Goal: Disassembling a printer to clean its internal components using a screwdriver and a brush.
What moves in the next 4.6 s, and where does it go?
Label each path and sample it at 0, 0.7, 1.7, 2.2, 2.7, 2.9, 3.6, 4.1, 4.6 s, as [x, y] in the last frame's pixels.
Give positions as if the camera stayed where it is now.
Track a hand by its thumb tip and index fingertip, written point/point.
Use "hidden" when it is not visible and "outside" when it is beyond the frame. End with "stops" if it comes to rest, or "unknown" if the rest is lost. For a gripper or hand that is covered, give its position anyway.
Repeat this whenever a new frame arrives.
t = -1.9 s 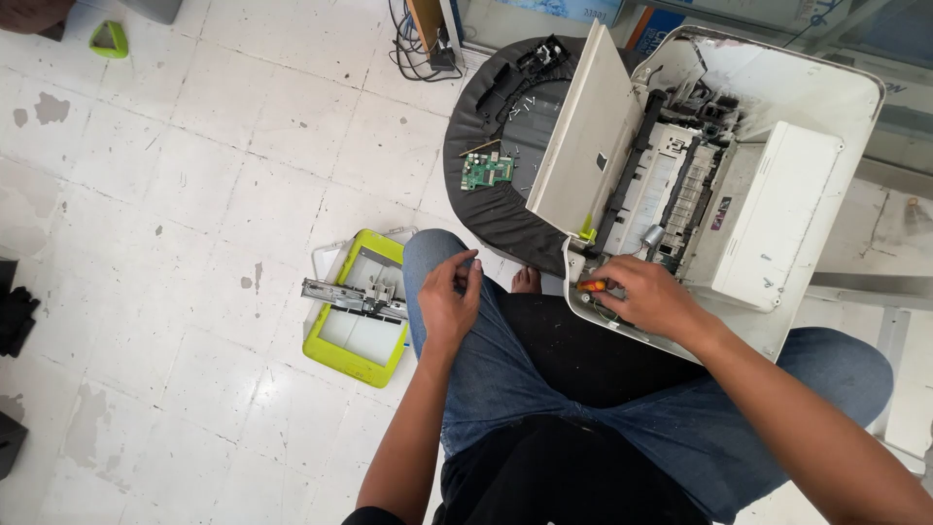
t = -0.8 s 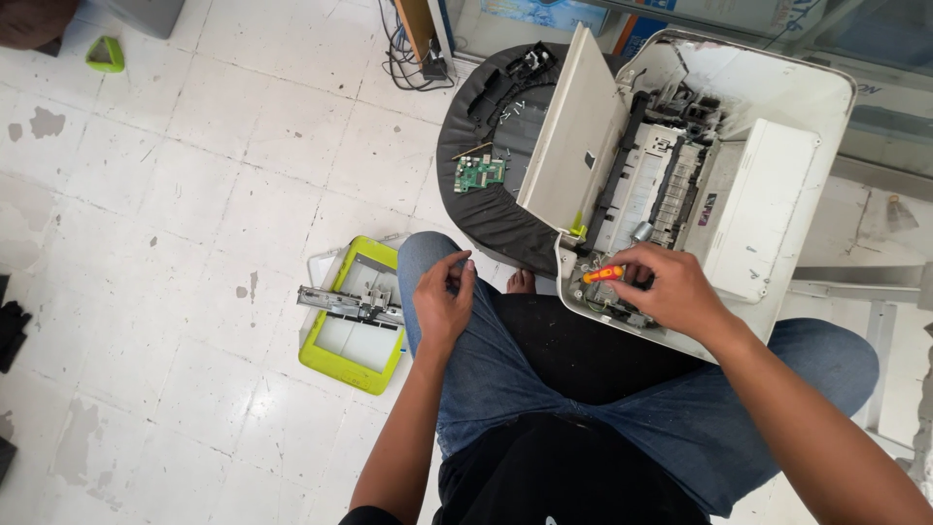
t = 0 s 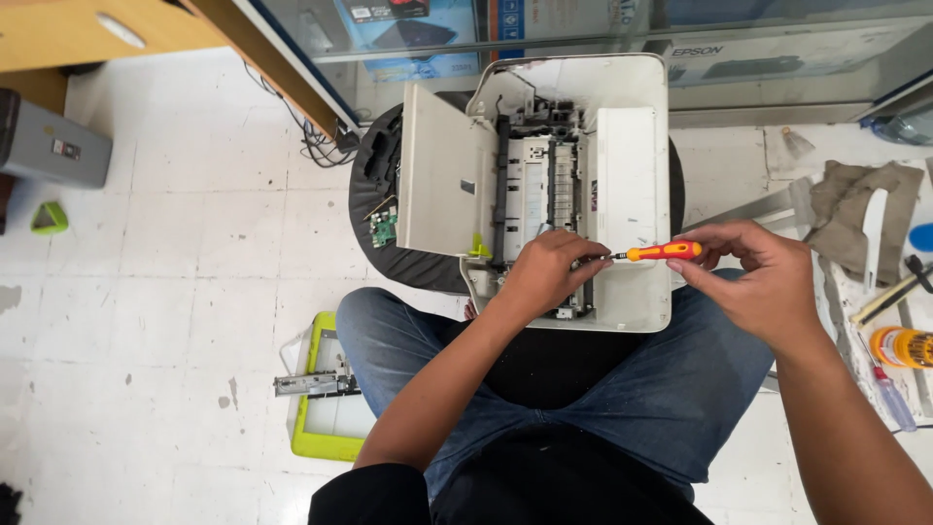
red and yellow screwdriver: [660, 252] [742, 282] [613, 285] [470, 244] [491, 241] stops
left hand: [607, 265]/[603, 252] [644, 211]/[645, 193] [578, 316]/[585, 277] [480, 260]/[485, 258] [497, 253]/[495, 248] stops
right hand: [671, 267]/[689, 236] [752, 298]/[780, 277] [625, 296]/[639, 275] [537, 294]/[534, 287] [528, 312]/[541, 308] [532, 313]/[544, 310] [546, 307]/[546, 302] [532, 293]/[533, 284] [544, 236]/[556, 207]

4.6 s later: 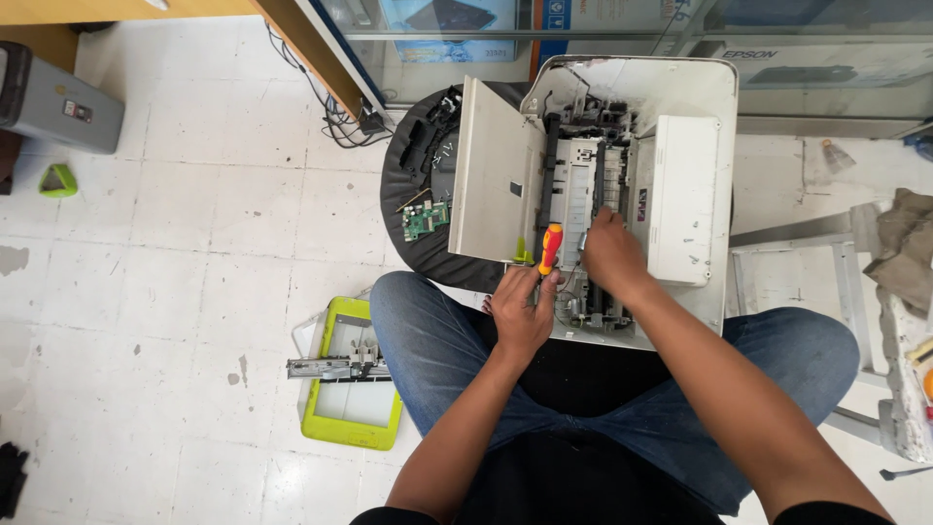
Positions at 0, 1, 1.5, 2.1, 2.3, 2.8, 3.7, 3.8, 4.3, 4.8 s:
red and yellow screwdriver: [550, 251] [552, 250] [552, 250] [551, 250] [551, 250] [562, 249] [571, 212] [575, 212] [567, 220] [567, 220]
black printer roller assembly: [599, 193] [599, 222] [600, 223] [598, 224] [600, 225] [602, 224] stops
left hand: [556, 271]/[555, 264] [557, 269]/[556, 264] [557, 271]/[556, 263] [556, 270]/[555, 265] [555, 270]/[555, 263] [565, 273]/[559, 264] [563, 248]/[572, 224] [568, 250]/[573, 224] [585, 314]/[598, 286] [567, 301]/[579, 270]
right hand: [592, 245]/[606, 215] [588, 311]/[604, 305] [596, 314]/[602, 306] [589, 318]/[600, 289] [604, 317]/[601, 291] [610, 312]/[606, 289] [616, 313]/[608, 288] [615, 313]/[609, 289] [616, 310]/[608, 286] [620, 303]/[608, 285]

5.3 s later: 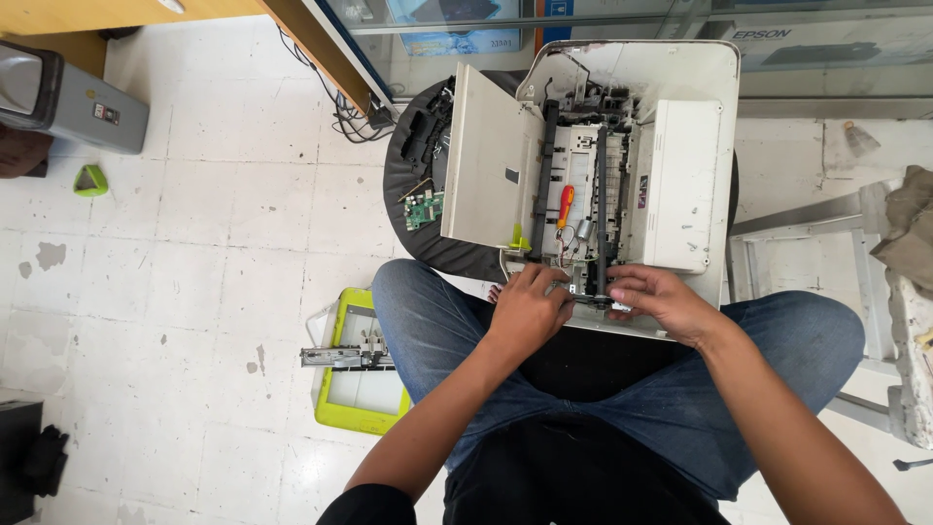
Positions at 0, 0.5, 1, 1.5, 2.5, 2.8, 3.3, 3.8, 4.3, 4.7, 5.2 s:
left hand: [568, 302]/[564, 301] [568, 301]/[564, 300] [571, 305]/[576, 277] [567, 304]/[572, 292] [565, 285]/[573, 286] [565, 285]/[569, 286] [567, 290]/[571, 289] [564, 300]/[571, 297] [572, 301]/[571, 294] [586, 296]/[576, 291] [587, 293]/[576, 287]
right hand: [613, 295]/[604, 274] [614, 291]/[605, 274] [613, 294]/[603, 273] [610, 293]/[602, 271] [605, 303]/[600, 288] [604, 306]/[600, 291] [606, 303]/[605, 282] [604, 315]/[600, 289] [607, 282]/[602, 270] [622, 130]/[612, 114] [608, 138]/[615, 124]

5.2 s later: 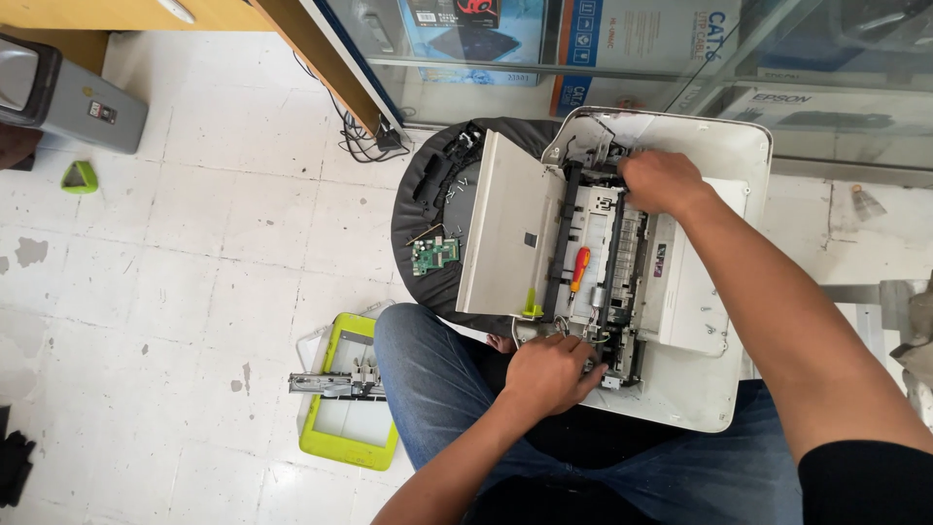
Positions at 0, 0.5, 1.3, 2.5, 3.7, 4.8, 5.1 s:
red and yellow screwdriver: [579, 271] [579, 271] [579, 271] [579, 271] [613, 269] [595, 285] [595, 285]
black printer roller assembly: [615, 262] [611, 264] [618, 278] [617, 280] [634, 291] [626, 293] [623, 302]
left hand: [599, 369]/[587, 359] [597, 357]/[592, 354] [553, 350]/[560, 351] [563, 348]/[567, 349] [606, 310]/[603, 278] [557, 373]/[572, 346] [549, 349]/[559, 342]
right hand: [626, 198]/[634, 185] [626, 192]/[626, 168] [605, 392]/[606, 380] [607, 391]/[608, 379] [619, 384]/[626, 383] [615, 389]/[613, 379] [611, 395]/[607, 378]

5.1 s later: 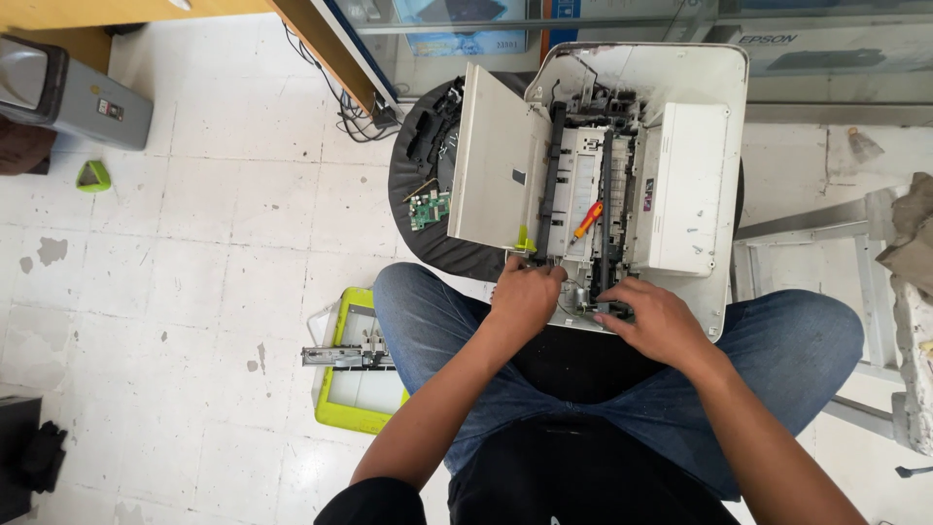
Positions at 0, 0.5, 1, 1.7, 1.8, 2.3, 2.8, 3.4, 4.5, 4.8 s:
red and yellow screwdriver: [586, 223] [591, 225] [574, 222] [635, 189] [647, 190] [613, 221] [579, 222] stops
left hand: [547, 288]/[556, 280] [567, 299]/[567, 278] [566, 294]/[571, 287] [563, 293]/[569, 287] [562, 293]/[568, 287] [562, 293]/[568, 287] [561, 292]/[565, 287] [561, 294]/[565, 290] [558, 228]/[553, 229] [581, 234]/[575, 207]
right hand: [605, 316]/[601, 303] [590, 233]/[593, 220] [574, 236]/[575, 211] [635, 183]/[653, 153] [651, 186]/[667, 159] [609, 228]/[622, 202] [574, 225]/[585, 209] [570, 231]/[580, 215] [563, 239]/[565, 221] [572, 236]/[568, 221]

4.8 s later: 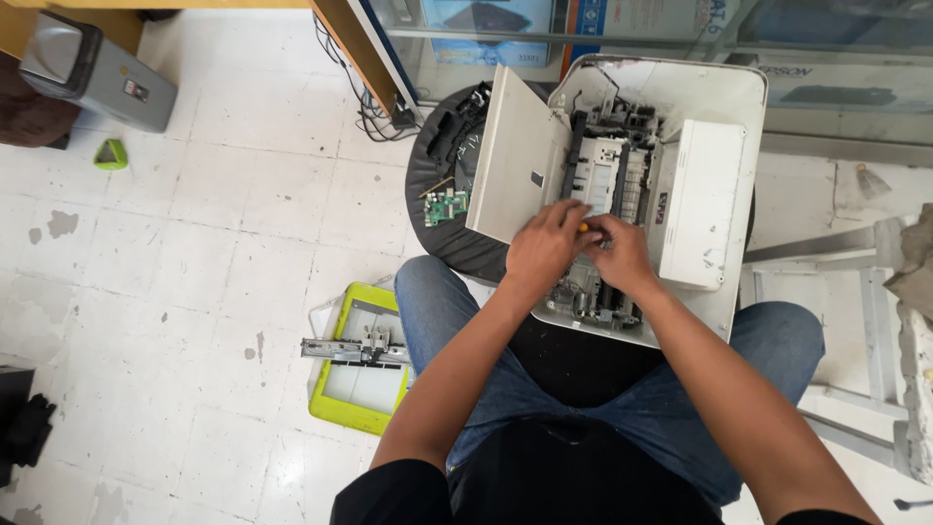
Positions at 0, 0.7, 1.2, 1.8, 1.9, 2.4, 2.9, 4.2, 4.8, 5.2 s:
red and yellow screwdriver: [585, 229] [593, 236] [595, 237] [589, 235] [585, 232] [580, 230] [591, 228] [563, 218] [565, 216] [580, 196]
left hand: [591, 236]/[587, 209] [581, 241]/[585, 230] [585, 244]/[590, 227] [585, 243]/[587, 229] [585, 241]/[580, 226] [587, 238]/[574, 226] [582, 235]/[585, 220] [577, 220]/[567, 205] [576, 220]/[564, 208] [583, 196]/[580, 178]
right hand: [581, 238]/[578, 223] [583, 242]/[579, 236] [581, 240]/[577, 231] [581, 241]/[581, 234] [584, 244]/[579, 231] [582, 243]/[571, 234] [586, 243]/[577, 237] [566, 247]/[568, 241] [710, 249]/[710, 238] [647, 211]/[647, 192]

